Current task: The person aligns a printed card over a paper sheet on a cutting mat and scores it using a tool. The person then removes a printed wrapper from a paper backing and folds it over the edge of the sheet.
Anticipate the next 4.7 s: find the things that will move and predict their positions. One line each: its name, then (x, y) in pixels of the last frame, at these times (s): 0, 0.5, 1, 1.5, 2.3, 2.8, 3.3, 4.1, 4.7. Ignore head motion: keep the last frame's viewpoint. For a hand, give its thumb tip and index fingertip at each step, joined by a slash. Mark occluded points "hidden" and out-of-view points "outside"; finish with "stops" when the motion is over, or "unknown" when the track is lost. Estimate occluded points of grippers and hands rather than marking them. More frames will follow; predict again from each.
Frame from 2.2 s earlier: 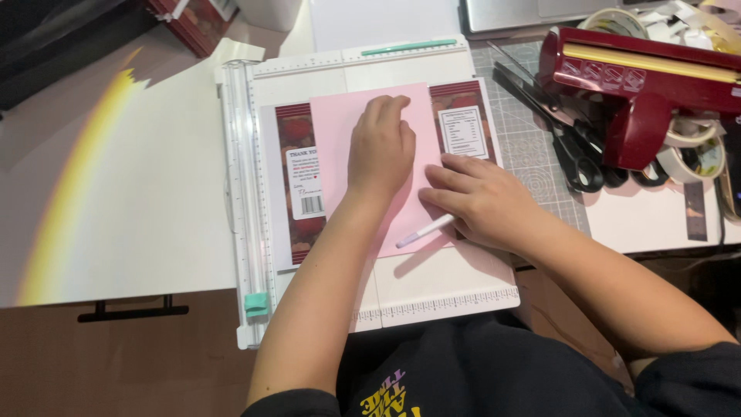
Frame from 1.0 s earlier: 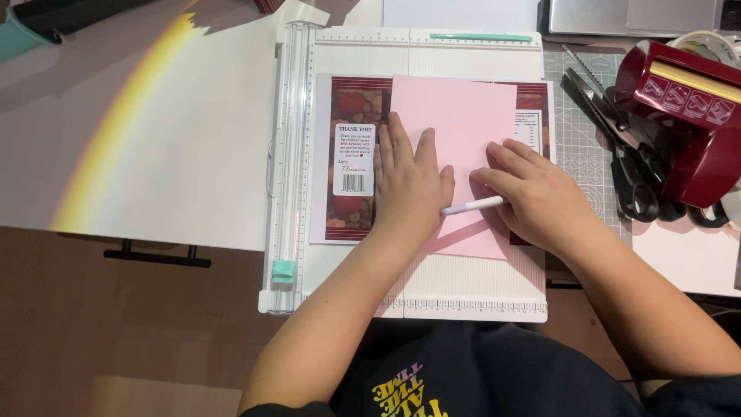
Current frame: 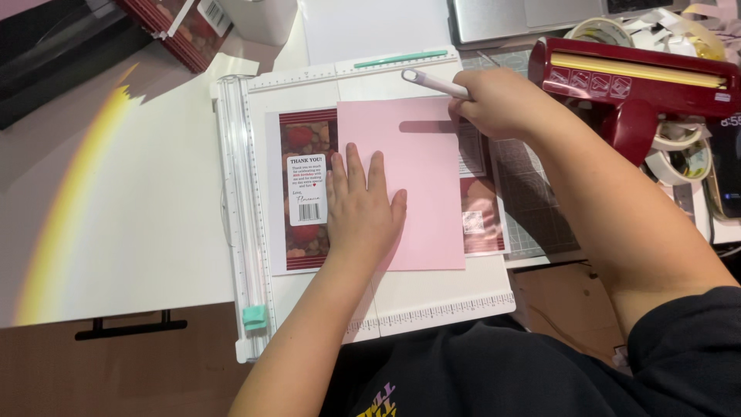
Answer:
pink card sheet: (401, 184) (408, 203) (410, 203) (415, 158) (377, 207) (379, 200) (373, 202) stops
red printed wrapper sheet with white back: (387, 182) (393, 196) (399, 194) (405, 135) (389, 196) (396, 197) (387, 200) stops
white and lilac scoring stylus: (440, 85) (489, 93) (410, 95) (541, 87) (527, 142) (527, 130) (514, 124) stops
left hand: (400, 193)/(376, 153) (414, 191)/(394, 146) (405, 190)/(388, 146) (363, 167)/(326, 141) (359, 146)/(375, 138) (374, 146)/(399, 122) (385, 167)/(372, 127) (369, 158)/(325, 121) (368, 158)/(324, 121)
right hand: (453, 104)/(466, 112) (483, 129)/(481, 141) (431, 135)/(441, 134) (489, 135)/(484, 113) (518, 167)/(516, 155) (501, 168)/(503, 148) (488, 156)/(497, 147) (487, 156)/(493, 141) (484, 156)/(488, 140)

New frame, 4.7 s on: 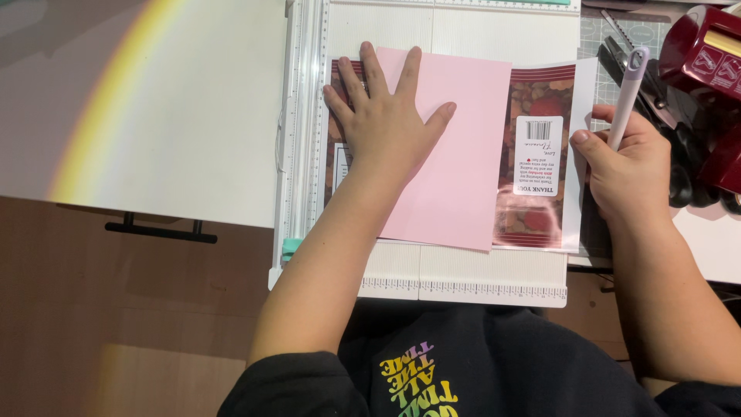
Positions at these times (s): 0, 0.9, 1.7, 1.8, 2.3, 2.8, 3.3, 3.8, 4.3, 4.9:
pink card sheet: (440, 153) (438, 145) (433, 151) (431, 148) (441, 152) (445, 147) (442, 141) (452, 142) (453, 142) (449, 149)
red printed wrapper sheet with white back: (456, 154) (470, 145) (440, 153) (440, 151) (444, 155) (448, 151) (449, 147) stops
white and lilac scoring stylus: (626, 100) hidden (569, 175) (536, 170) (526, 177) (531, 172) (531, 172) (527, 180) stops
left hand: (451, 103)/(412, 50) (446, 101)/(405, 47) (450, 101)/(410, 49) (449, 99)/(410, 47) (459, 94)/(410, 46) (449, 69)/(407, 36) (407, 86)/(376, 68) (406, 99)/(391, 79) (421, 101)/(403, 77) (489, 81)/(506, 61)
right hand: (578, 131)/(589, 114) (596, 136)/(603, 112) (544, 160)/(541, 132) (500, 171)/(518, 137) (484, 200)/(513, 142) (492, 193)/(523, 140) (492, 197)/(522, 139) (503, 187)/(514, 156) stops

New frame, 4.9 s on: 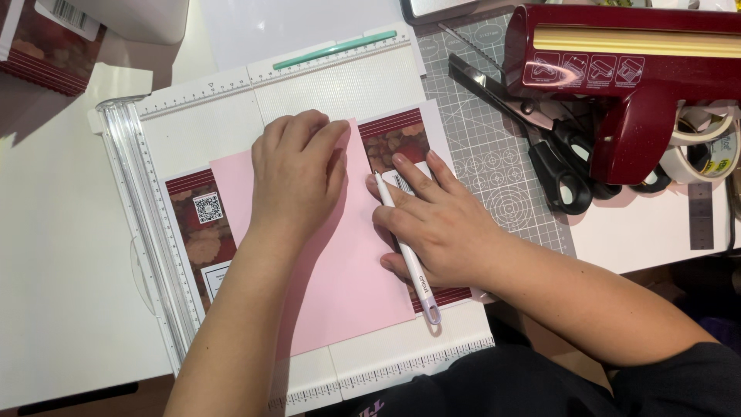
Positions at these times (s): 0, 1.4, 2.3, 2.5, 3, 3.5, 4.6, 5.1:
white and lilac scoring stylus: (408, 250) (408, 250) (406, 254) (407, 254) (408, 254) (406, 253) (408, 254) (459, 242)
left hand: (337, 152)/(344, 128) (337, 125)/(344, 114) (340, 130)/(349, 121) (338, 132)/(350, 126) (342, 128)/(351, 126) (331, 136)/(342, 127) (337, 136)/(349, 126) (343, 141)/(346, 141)
right hand: (383, 261)/(387, 224) (382, 263)/(386, 222) (379, 274)/(383, 228) (379, 274)/(383, 226) (379, 274)/(383, 226) (384, 269)/(385, 231) (381, 271)/(387, 228) (412, 251)/(411, 211)

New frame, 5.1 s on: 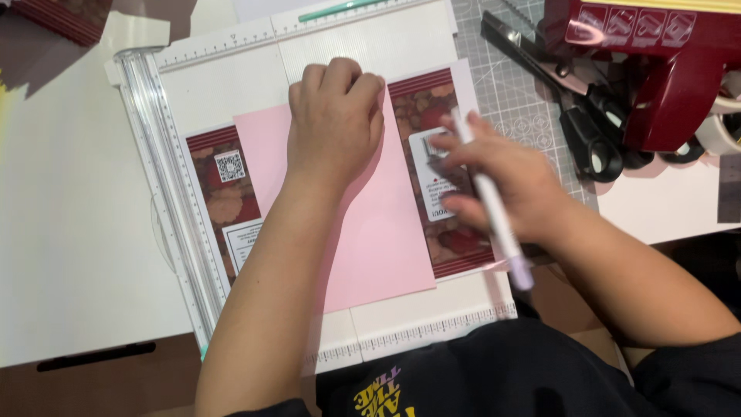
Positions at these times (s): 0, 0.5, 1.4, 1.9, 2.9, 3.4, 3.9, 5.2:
white and lilac scoring stylus: (492, 202) (438, 210) (472, 93) (458, 105) (515, 317) (512, 191) (453, 114) (530, 228)
right hand: (443, 210)/(442, 170) (404, 247)/(420, 180) (419, 86)/(422, 83) (409, 89)/(414, 94) (464, 282)/(463, 278) (452, 180)/(455, 173) (403, 97)/(410, 96) (495, 215)/(509, 187)

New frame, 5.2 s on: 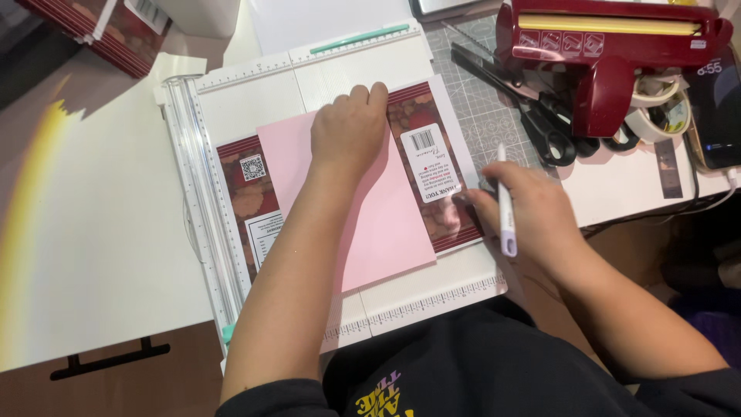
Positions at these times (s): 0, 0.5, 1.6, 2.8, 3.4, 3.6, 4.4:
pink card sheet: (357, 203) (347, 194) (141, 155) hidden hidden hidden (268, 111)
red printed wrapper sheet with white back: (351, 192) (362, 187) (328, 128) (576, 104) (520, 115) (470, 146) (380, 149)
white and lilac scoring stylus: (505, 203) (540, 180) (561, 171) hidden (650, 187) (583, 209) (517, 199)
white paper trimmer and scoring board: (332, 195) (332, 195) (332, 195) (323, 201) (216, 243) (175, 254) (116, 259)
left hand: (368, 108)/(371, 111) (397, 121)/(372, 119) (266, 230)/(222, 168) (449, 171)/(450, 164) (353, 197)/(343, 199) (312, 207)/(304, 209) (304, 168)/(286, 137)
right hand: (475, 194)/(485, 172) (471, 186)/(486, 164) (534, 167)/(485, 141) (668, 150)/(660, 152) (580, 173)/(589, 137) (514, 190)/(515, 162) (457, 181)/(461, 169)

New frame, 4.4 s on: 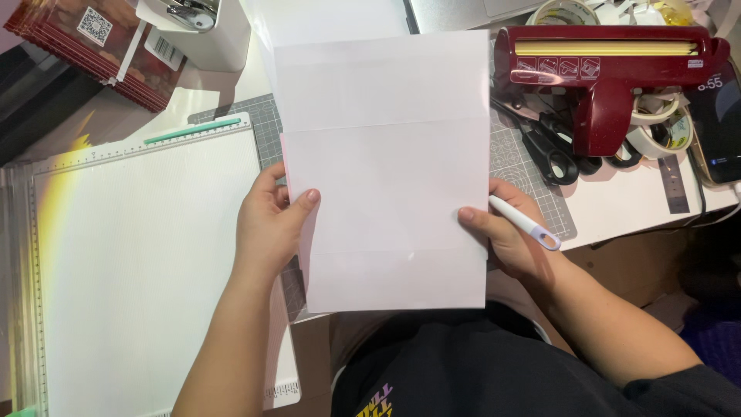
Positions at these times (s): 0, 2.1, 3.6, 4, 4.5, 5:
pink card sheet: (281, 144) hidden (324, 57) stops
red printed wrapper sheet with white back: (388, 174) (361, 241) (403, 218) (417, 176) (407, 194) (402, 207)
left hand: (316, 195)/(298, 165) (265, 221)/(241, 186) (338, 146)/(333, 119) (463, 296)/(462, 227) (393, 316)/(409, 280) (438, 214)/(416, 182)

